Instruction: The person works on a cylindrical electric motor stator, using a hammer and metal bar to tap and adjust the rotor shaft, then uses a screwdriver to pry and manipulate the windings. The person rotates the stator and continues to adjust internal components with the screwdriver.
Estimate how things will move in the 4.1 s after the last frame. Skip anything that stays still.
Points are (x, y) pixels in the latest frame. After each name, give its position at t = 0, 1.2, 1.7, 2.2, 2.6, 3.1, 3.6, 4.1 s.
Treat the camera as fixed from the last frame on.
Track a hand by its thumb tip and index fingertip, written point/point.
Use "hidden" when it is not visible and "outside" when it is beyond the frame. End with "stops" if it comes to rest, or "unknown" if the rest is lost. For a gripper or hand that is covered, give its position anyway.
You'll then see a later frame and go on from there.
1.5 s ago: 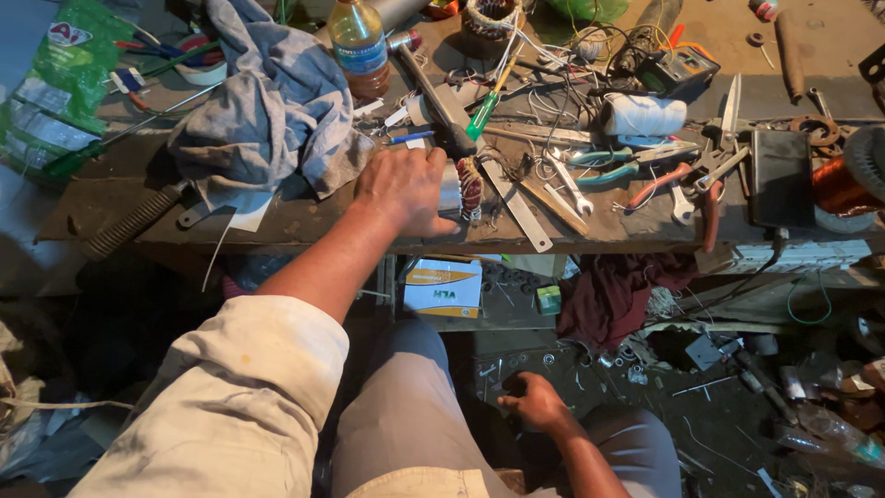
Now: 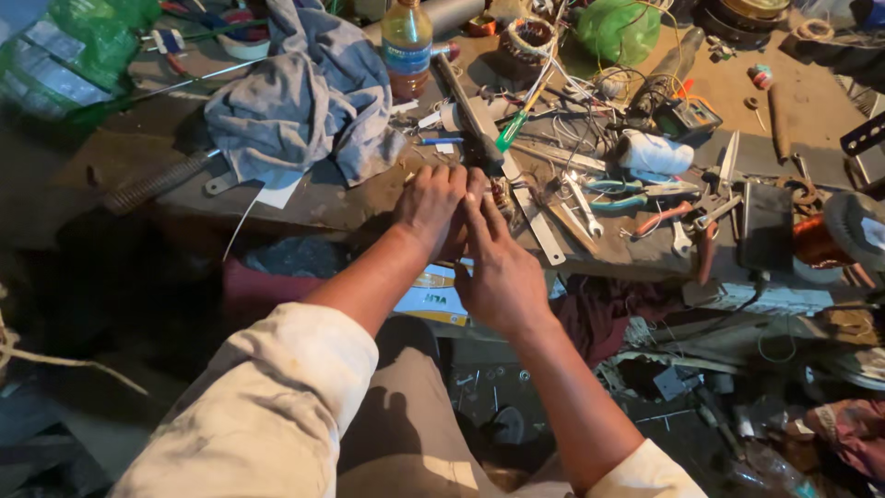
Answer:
cylindrical motor stator with copper windings: (478, 208) (443, 167) stops
left hand: (466, 213)/(467, 177) (466, 215)/(402, 152) (407, 182)/(393, 158) (395, 192)/(387, 173) (394, 190)/(388, 174) (392, 190)/(386, 175) (392, 188)/(383, 173) (388, 172)/(377, 157)
right hand: (462, 267)/(475, 189) (531, 428)/(534, 414) (523, 421)/(524, 418) (491, 405)/(494, 403) (474, 404)/(476, 402) (472, 406)/(474, 405) (489, 407)/(494, 404) (490, 373)/(492, 372)

